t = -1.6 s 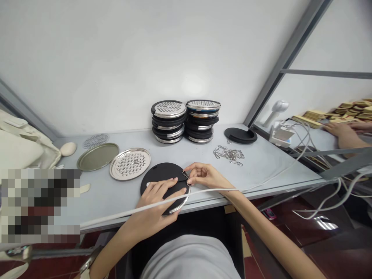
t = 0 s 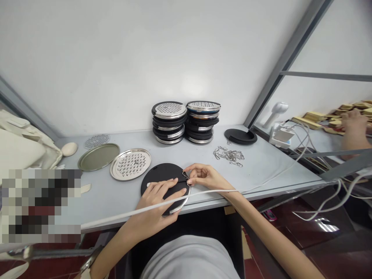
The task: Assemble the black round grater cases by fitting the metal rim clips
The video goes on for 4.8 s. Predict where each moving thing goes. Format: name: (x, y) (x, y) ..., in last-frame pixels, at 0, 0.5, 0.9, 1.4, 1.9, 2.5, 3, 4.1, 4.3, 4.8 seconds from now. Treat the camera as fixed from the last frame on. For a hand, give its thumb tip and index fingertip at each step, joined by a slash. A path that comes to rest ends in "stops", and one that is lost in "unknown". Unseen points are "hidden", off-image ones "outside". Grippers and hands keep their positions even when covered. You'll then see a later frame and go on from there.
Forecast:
right hand: (189, 183)/(184, 173) (189, 182)/(184, 174) (188, 180)/(188, 177) (189, 177)/(189, 178) (188, 178)/(189, 177) (189, 178)/(188, 176) (189, 179)/(184, 172) stops

